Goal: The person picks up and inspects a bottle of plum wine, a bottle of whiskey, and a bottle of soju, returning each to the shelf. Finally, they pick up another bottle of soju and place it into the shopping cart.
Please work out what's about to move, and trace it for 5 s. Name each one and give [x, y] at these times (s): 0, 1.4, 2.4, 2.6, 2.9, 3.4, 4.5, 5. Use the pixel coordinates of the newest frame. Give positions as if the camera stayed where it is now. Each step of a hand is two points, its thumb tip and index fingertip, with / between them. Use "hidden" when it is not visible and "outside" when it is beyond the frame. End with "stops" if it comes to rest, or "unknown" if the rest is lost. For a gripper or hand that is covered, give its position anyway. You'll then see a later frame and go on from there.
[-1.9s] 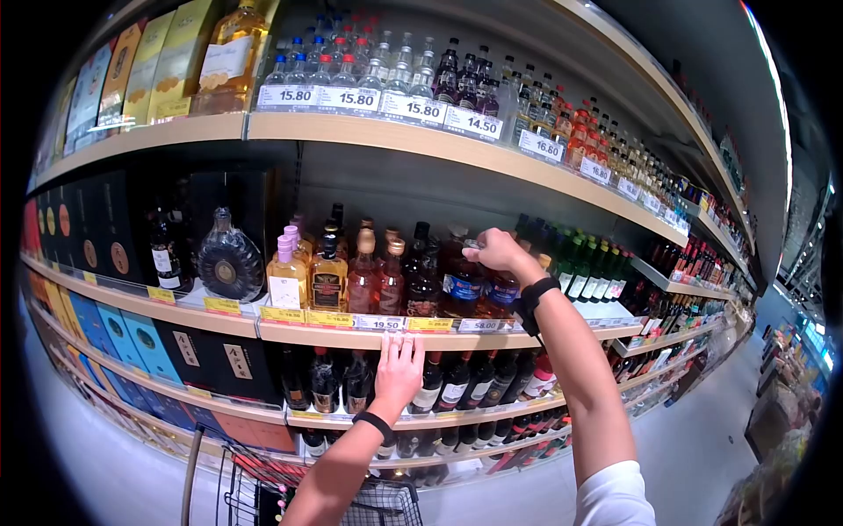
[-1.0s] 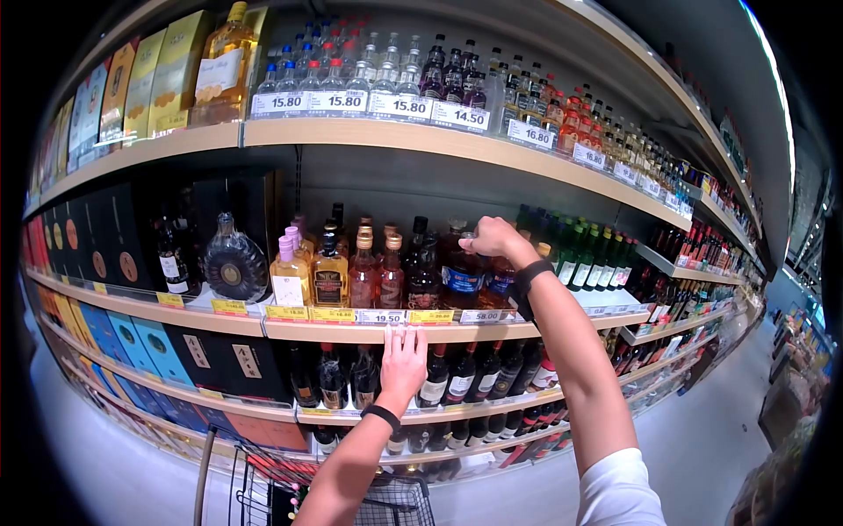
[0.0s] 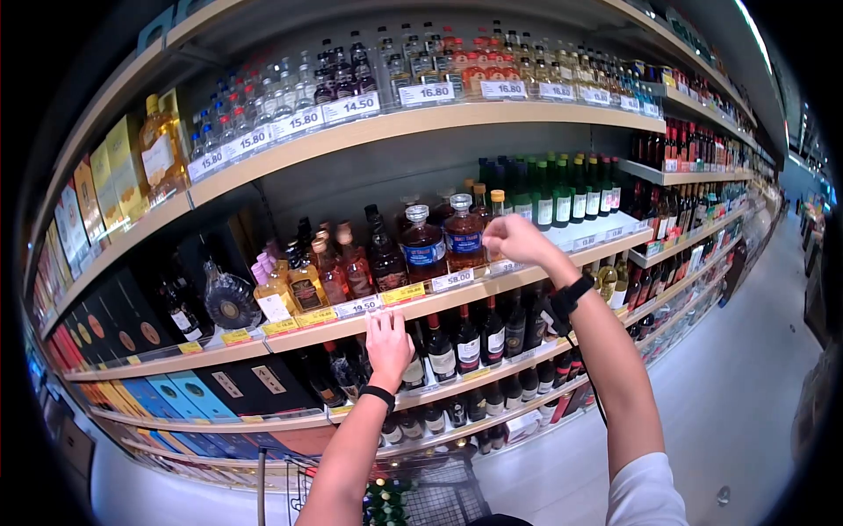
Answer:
wire shopping cart: [395, 492] [395, 492] [391, 507] [395, 506] [394, 506] [404, 502] [447, 498] [464, 501]
left hand: [402, 333]/[398, 311] [400, 334]/[400, 312] outside/[245, 517] outside outside outside outside outside
right hand: [486, 241]/[487, 242] [533, 472]/[532, 471] outside/[476, 520] outside outside outside [520, 520]/[518, 513] [542, 518]/[543, 516]

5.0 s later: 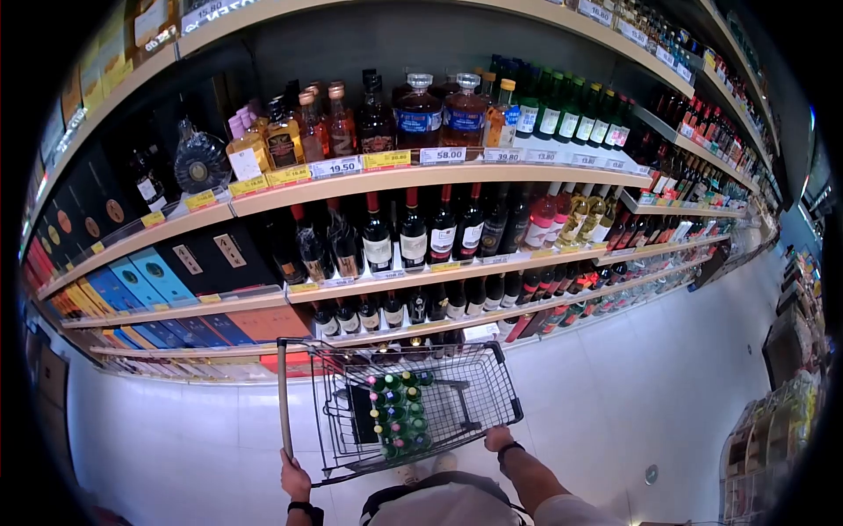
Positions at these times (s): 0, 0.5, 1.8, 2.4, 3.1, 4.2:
wire shopping cart: [412, 405] [427, 405] [492, 388] [506, 382] [527, 365] [526, 362]
left hand: [294, 461]/[280, 449] [309, 461]/[296, 449] [388, 450]/[373, 440] [414, 442]/[398, 432] [437, 427]/[421, 420] [490, 407]/[487, 403]
right hand: [487, 437]/[488, 435] [493, 436]/[488, 435] [554, 405]/[553, 405] [561, 401]/[563, 401] [582, 386]/[577, 380] [582, 381]/[579, 383]

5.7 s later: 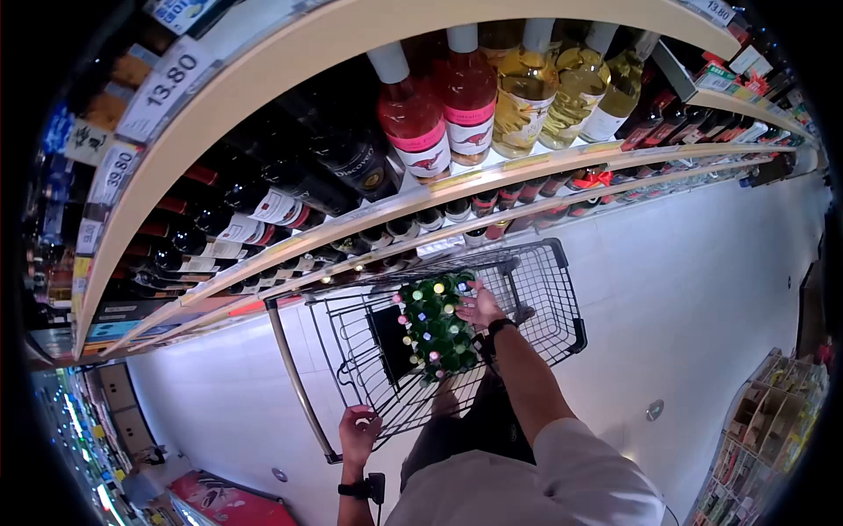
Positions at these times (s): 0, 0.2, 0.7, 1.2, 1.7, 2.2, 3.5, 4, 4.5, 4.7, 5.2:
green soju bottle with blue cap: [464, 283] [461, 287] [496, 298] [516, 315] [476, 370] [425, 351] [227, 402] [167, 381] [199, 337] [220, 331] [199, 303]
left hand: [379, 418]/[368, 410] [386, 419]/[379, 413] [387, 426]/[381, 412] [371, 411]/[367, 405] [414, 454]/[397, 416] [423, 477]/[352, 445] outside/[206, 525] [184, 514]/outside [207, 485]/[233, 455] [214, 472]/[252, 450] [149, 327]/[131, 276]
right hand: [479, 278]/[468, 285] [473, 273]/[460, 280] [486, 298]/[492, 294] [500, 349]/[506, 336] [430, 446]/[448, 426] outside/[335, 514] unknown

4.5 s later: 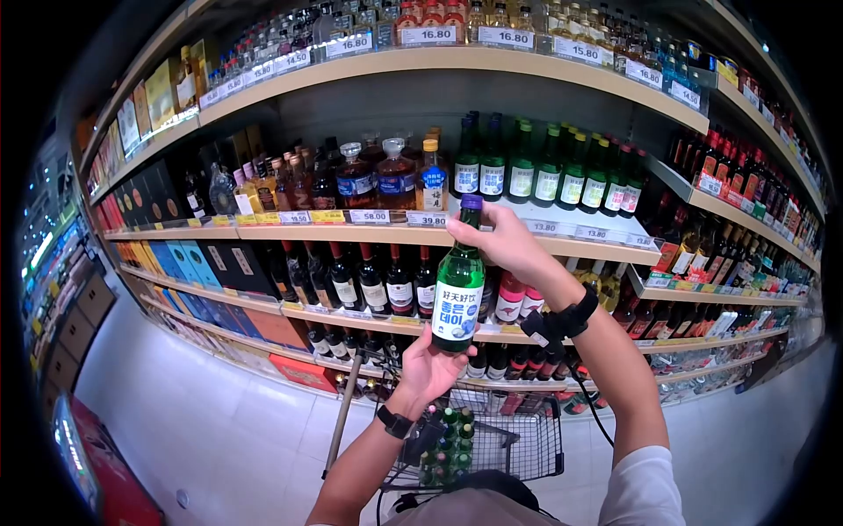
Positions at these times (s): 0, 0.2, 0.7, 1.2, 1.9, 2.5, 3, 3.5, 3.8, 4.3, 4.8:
green soju bottle with blue cap: [458, 285] [463, 290] [534, 261] [565, 234] [488, 172] [469, 180] stops
left hand: [421, 321]/[458, 312] [425, 322]/[464, 316] [446, 269]/[442, 254] [433, 256]/[438, 232] [438, 255]/[437, 232] [436, 249]/[438, 239] [439, 249]/[438, 239] [439, 249]/[439, 238] [439, 251]/[440, 238] [442, 250]/[443, 236] [438, 248]/[443, 230]
right hand: [447, 227]/[453, 224] [463, 248]/[461, 238] [546, 217]/[546, 212] [571, 195]/[570, 187] [489, 142]/[495, 141] [466, 148]/[478, 143] [465, 148]/[479, 139] [460, 149]/[475, 139] [460, 148]/[478, 135] [497, 264]/[497, 247] [515, 436]/[516, 435]

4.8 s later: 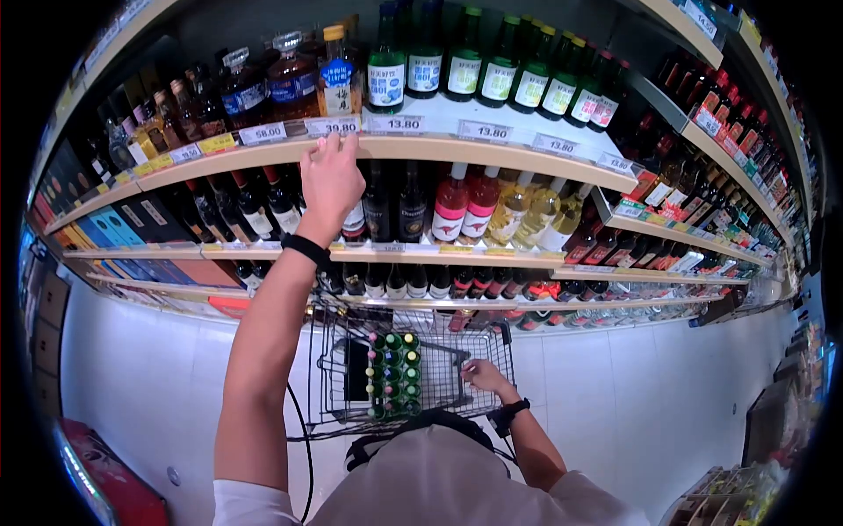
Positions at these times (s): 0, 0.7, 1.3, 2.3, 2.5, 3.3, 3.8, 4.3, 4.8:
green soju bottle with blue cap: [411, 405] [411, 405] [411, 405] [407, 406] [408, 406] [455, 384] [418, 345] [421, 251] [422, 217]
left hand: [347, 164]/[352, 140] [277, 373]/[277, 360] [267, 396]/[266, 384] [309, 397]/[310, 391] [318, 408]/[318, 401] [332, 382]/[335, 362] [376, 372]/[373, 340] [417, 329]/[395, 275] [434, 291]/[391, 260]
right hand: [462, 375]/[463, 372] [463, 412]/[465, 405] [442, 409]/[438, 405] [401, 407]/[403, 407] [398, 407]/[402, 406] [449, 386]/[449, 381] [429, 338]/[437, 326] [454, 165]/[455, 178] [460, 142]/[436, 125]

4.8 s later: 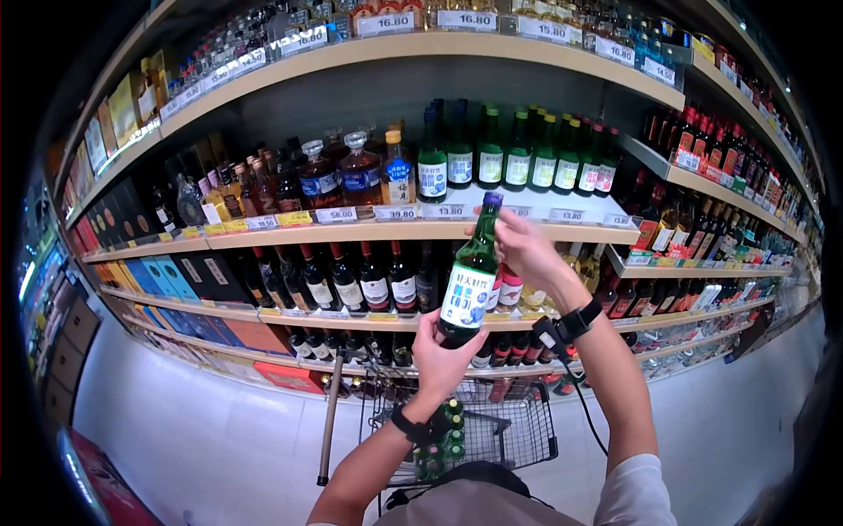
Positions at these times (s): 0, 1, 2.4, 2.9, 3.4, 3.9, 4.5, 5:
green soju bottle with blue cap: [470, 280] [474, 265] [501, 253] [494, 163] [467, 167] [463, 169] [463, 169] [445, 165]
left hand: [484, 330]/[450, 310] [430, 296]/[485, 302] [455, 282]/[446, 259] [409, 246]/[409, 222] stops
right hand: [495, 221]/[477, 211] [488, 204]/[473, 202] [516, 189]/[521, 196] [508, 116]/[512, 120] [465, 125]/[473, 130] [456, 128]/[471, 130] [461, 136]/[476, 123] [486, 173]/[485, 169]

